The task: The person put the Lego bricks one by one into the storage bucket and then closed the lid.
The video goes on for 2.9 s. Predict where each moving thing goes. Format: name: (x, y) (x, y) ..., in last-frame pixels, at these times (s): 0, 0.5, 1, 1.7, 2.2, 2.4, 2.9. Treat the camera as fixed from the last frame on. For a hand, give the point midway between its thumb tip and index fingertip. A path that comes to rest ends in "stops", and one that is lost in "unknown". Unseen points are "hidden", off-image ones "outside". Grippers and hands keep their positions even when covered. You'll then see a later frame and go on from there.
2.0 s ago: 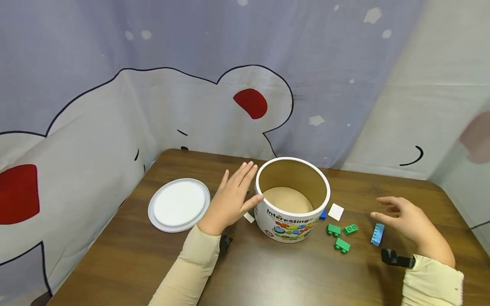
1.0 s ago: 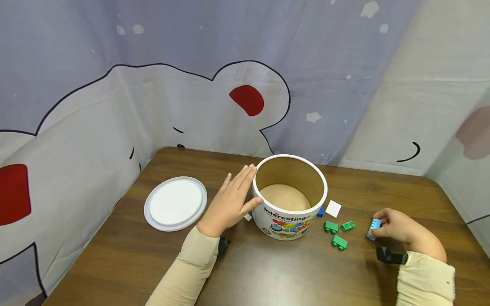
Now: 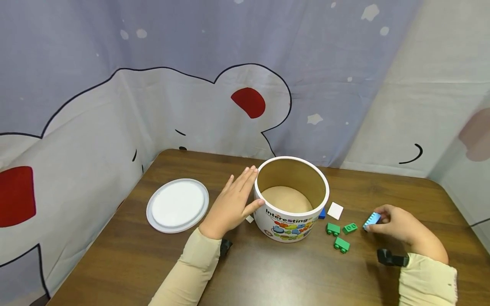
long light blue brick: (371, 221) (363, 199) (350, 182) (316, 169) (292, 174) (289, 178) (272, 197)
right hand: (367, 218) (357, 197) (347, 181) (314, 170) (289, 173) (286, 176) (302, 169)

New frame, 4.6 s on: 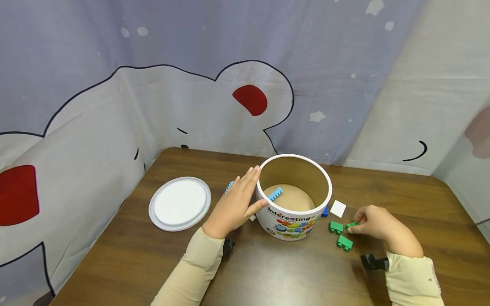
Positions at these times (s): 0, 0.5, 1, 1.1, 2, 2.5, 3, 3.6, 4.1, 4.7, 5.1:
green brick: (352, 225) (352, 224) (351, 211) (349, 209) (348, 181) (331, 172) (305, 171) (285, 186) stops
right hand: (348, 225) (347, 224) (344, 211) (343, 209) (344, 181) (328, 172) (302, 172) (305, 171) (328, 183) (335, 207) (335, 230)

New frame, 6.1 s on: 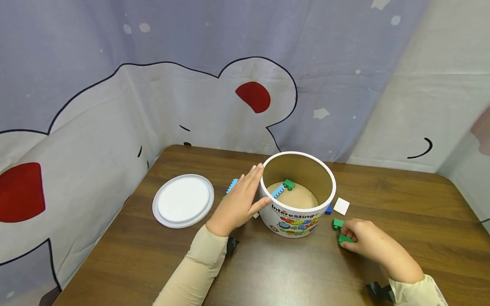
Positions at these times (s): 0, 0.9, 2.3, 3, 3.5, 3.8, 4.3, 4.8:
green brick: (345, 240) (343, 223) (310, 178) (310, 197) stops
right hand: (337, 240) (335, 223) (306, 178) (318, 171) (339, 173) (337, 186) (335, 202) (335, 206)

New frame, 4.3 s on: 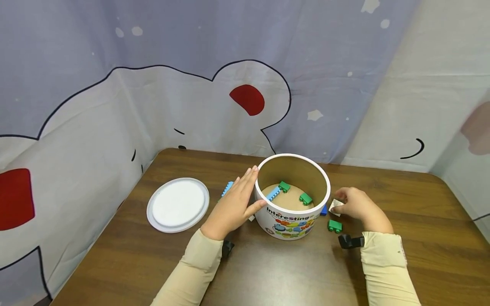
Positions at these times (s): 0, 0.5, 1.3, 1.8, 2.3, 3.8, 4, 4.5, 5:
square white brick: (336, 207) (337, 207) (336, 203) (339, 188) (340, 173) hidden hidden hidden hidden
right hand: (330, 203) (330, 207) (331, 203) (333, 187) (333, 170) (314, 171) (325, 170) (327, 186) (320, 207)

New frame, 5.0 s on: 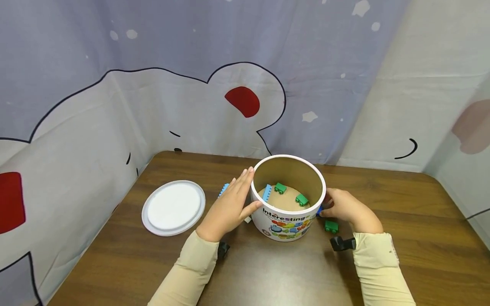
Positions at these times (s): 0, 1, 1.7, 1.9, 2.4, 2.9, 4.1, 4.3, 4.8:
dark blue brick: (320, 211) (322, 206) (331, 182) (335, 175) (335, 162) (303, 170) (291, 206) stops
right hand: (316, 207) (318, 205) (329, 185) (333, 179) (334, 165) (303, 172) (325, 177) (320, 188) (319, 206)

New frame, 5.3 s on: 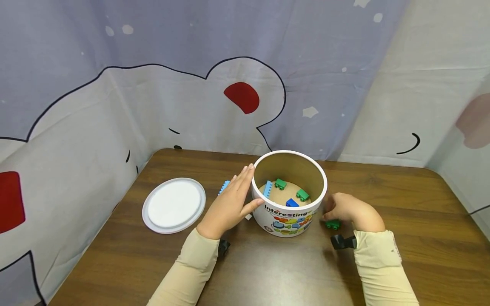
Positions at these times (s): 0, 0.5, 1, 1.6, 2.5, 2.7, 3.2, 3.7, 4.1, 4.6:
green brick: (332, 224) (332, 224) (335, 222) (336, 196) (334, 169) (323, 170) (305, 173) (285, 191) stops
right hand: (322, 216) (323, 218) (327, 215) (328, 198) (331, 168) (321, 169) (304, 172) (308, 170) stops

